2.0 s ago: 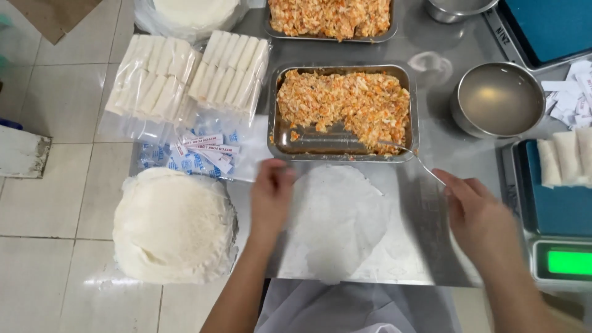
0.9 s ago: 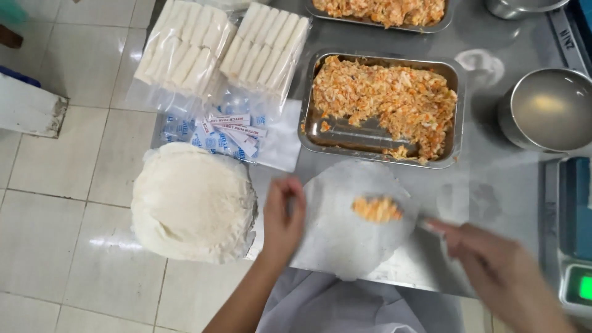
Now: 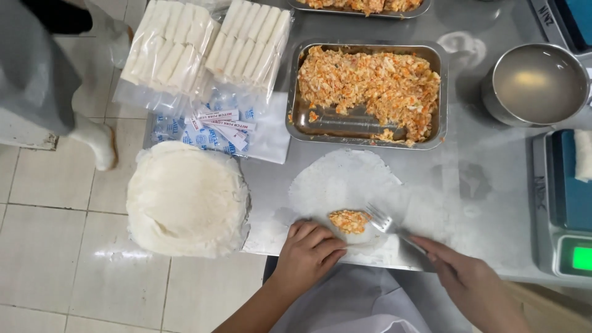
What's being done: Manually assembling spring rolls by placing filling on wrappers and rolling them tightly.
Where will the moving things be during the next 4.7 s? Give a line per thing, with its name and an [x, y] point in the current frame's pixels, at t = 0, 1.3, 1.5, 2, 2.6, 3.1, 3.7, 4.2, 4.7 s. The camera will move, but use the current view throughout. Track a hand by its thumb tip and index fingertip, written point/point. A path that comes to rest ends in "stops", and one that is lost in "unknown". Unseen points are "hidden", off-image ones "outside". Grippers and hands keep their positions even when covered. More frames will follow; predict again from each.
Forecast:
metal fork: [398, 231] [433, 180] stops
thin spring roll wrapper: [348, 199] [343, 194] [341, 199] [349, 196] [349, 187] [346, 191] [349, 228] [349, 212] [349, 213]
left hand: [346, 248]/[342, 246] [343, 222]/[341, 213] [329, 223]/[330, 216] [330, 214]/[330, 216] [345, 217]/[353, 181] [340, 214]/[352, 205] [345, 254]/[348, 244] [345, 223]/[340, 218] [341, 225]/[346, 213]
right hand: [437, 263]/[413, 236] [348, 225]/[344, 219] [353, 228]/[352, 219] [326, 215]/[324, 185] [350, 219]/[349, 203] [482, 143]/[516, 112] [358, 228]/[360, 179] [347, 236]/[348, 223] [359, 231]/[354, 208]

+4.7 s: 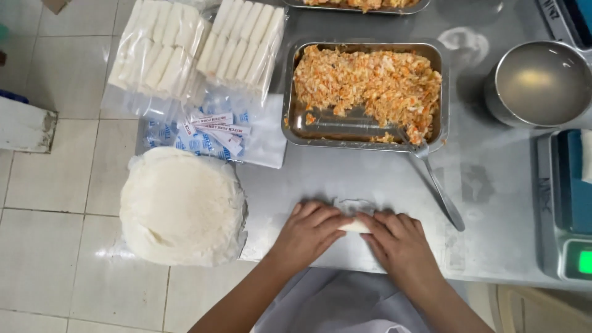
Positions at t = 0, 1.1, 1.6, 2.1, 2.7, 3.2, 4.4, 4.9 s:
thin spring roll wrapper: [354, 222] outside hidden hidden outside stops
steel tray of orange filling: [364, 95] [364, 95] [364, 95] [364, 95] [375, 92] [394, 93] stops
clear plastic bag: hidden hidden hidden [266, 121] [266, 121] [269, 127] [373, 244] [365, 239]
left hand: [345, 233]/[350, 220] [402, 236]/[403, 227] [362, 247]/[367, 241] [269, 145]/[269, 145] [292, 126]/[287, 109] [262, 131]/[265, 126] [425, 283]/[425, 284] [318, 206]/[309, 185]
right hand: [363, 238]/[358, 215] outside unknown

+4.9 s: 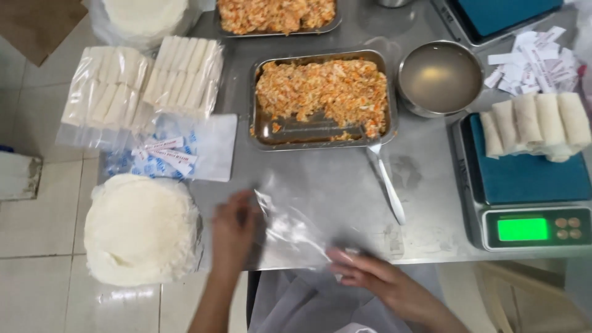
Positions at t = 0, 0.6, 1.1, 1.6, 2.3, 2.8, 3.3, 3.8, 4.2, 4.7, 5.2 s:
thin spring roll wrapper: [574, 120] outside hidden hidden hidden hidden hidden hidden hidden hidden hidden
clear plastic bag: [291, 231] [280, 208] stops
bunch of white spring rolls: hidden hidden [531, 175] [532, 211] [550, 214] [532, 202] [535, 207] [553, 206] [554, 219] [513, 243] [443, 271]
left hand: [259, 209]/[250, 191] [508, 132]/[530, 123] [506, 191]/[514, 159] [517, 120]/[548, 123] [492, 128]/[515, 124] [502, 180]/[528, 169] [503, 160]/[512, 146] [511, 184]/[546, 163] [501, 125]/[525, 123] [475, 178]/[488, 165] [421, 301]/[418, 230]
right hand: [364, 268]/[340, 247] [589, 127]/outside [524, 184]/[509, 157] [537, 191]/[521, 176] [550, 201]/[542, 188] [514, 193]/[512, 171] [534, 195]/[531, 177] [538, 201]/[538, 178] [559, 212]/[538, 193] [505, 241]/[487, 214] [422, 274]/[419, 234]

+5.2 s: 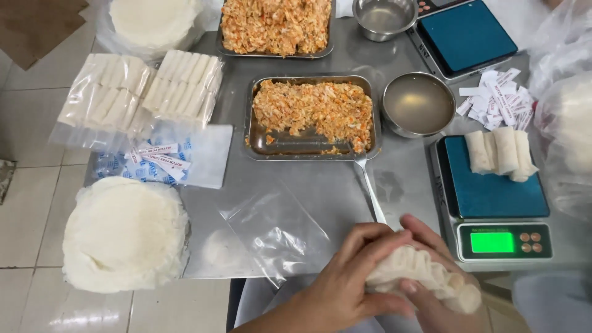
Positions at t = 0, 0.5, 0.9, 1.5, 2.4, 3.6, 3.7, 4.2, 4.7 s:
clear plastic bag: [276, 236] [276, 236] [278, 246] [288, 226] [326, 216] [311, 231] [306, 238] [285, 234] [285, 234]
bunch of white spring rolls: [424, 276] [342, 224] [380, 251] [327, 275] [356, 245] [294, 210] [301, 215] [284, 218] [284, 218]
bunch of white spring rolls: [500, 153] [500, 153] [500, 153] [500, 153] [500, 153] [500, 153] [500, 153] [503, 152] [522, 204]
left hand: [404, 300]/[402, 236] [312, 257]/[307, 193] [280, 290]/[273, 266] [279, 269]/[282, 269] [350, 273]/[362, 250] [328, 262]/[335, 245] [307, 237]/[310, 209] [444, 171]/[480, 161] [478, 180]/[476, 168]
right hand: [405, 281]/[402, 245] [335, 262]/[387, 227] [370, 281]/[408, 242] [326, 300]/[342, 255] [357, 276]/[376, 241] [319, 227]/[335, 232] [308, 256]/[322, 217] [520, 155]/[532, 140] [547, 205]/[526, 177]

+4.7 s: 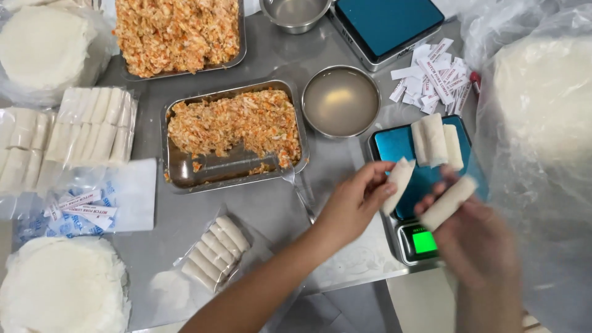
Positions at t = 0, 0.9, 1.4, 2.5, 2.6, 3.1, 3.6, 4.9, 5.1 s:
bunch of white spring rolls: [448, 203] [550, 239] [552, 272] [449, 219] [445, 216] [478, 238] [469, 224] outside outside
left hand: [394, 188]/[395, 171] [415, 154]/[451, 148] [445, 155]/[457, 136] [422, 183]/[423, 174] [425, 189]/[426, 183] [421, 194]/[437, 170] [434, 231]/[461, 194] outside/[218, 285] outside/[199, 326]
right hand: [466, 205]/[448, 172] [537, 220]/[534, 202] [545, 258]/[530, 223] [439, 202]/[432, 191] [437, 202]/[430, 194] [479, 224]/[470, 204] [458, 218]/[459, 197] [286, 321]/[290, 274] outside/[284, 295]

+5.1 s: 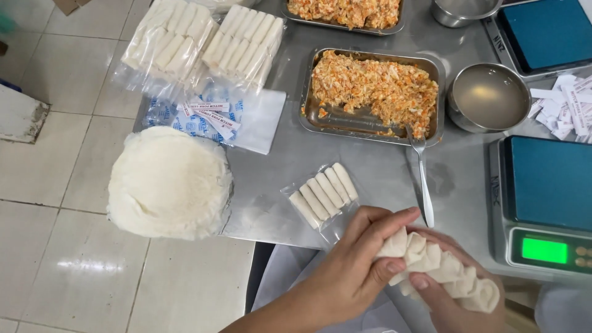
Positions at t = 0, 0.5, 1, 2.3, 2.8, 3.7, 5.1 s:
clear plastic bag: [330, 208] [330, 208] [345, 216] [370, 235] [370, 237] [327, 198] [324, 199]
bunch of white spring rolls: [324, 195] [324, 195] [324, 195] [345, 216] [345, 219] [321, 169] [324, 169]
bunch of white spring rolls: [437, 266] [385, 225] [424, 305] [409, 251] [406, 254] [333, 207] [321, 208]
left hand: [403, 263]/[413, 211] [369, 248]/[341, 183] [366, 292]/[380, 259] [344, 217]/[335, 194] [345, 218]/[338, 195] [362, 255]/[368, 212] [311, 223]/[308, 198]
right hand: [416, 272]/[422, 233] [389, 254]/[440, 225] [435, 331]/[439, 266] [413, 274]/[423, 244] [417, 267]/[424, 242] [363, 258]/[375, 232] [346, 243]/[356, 211]

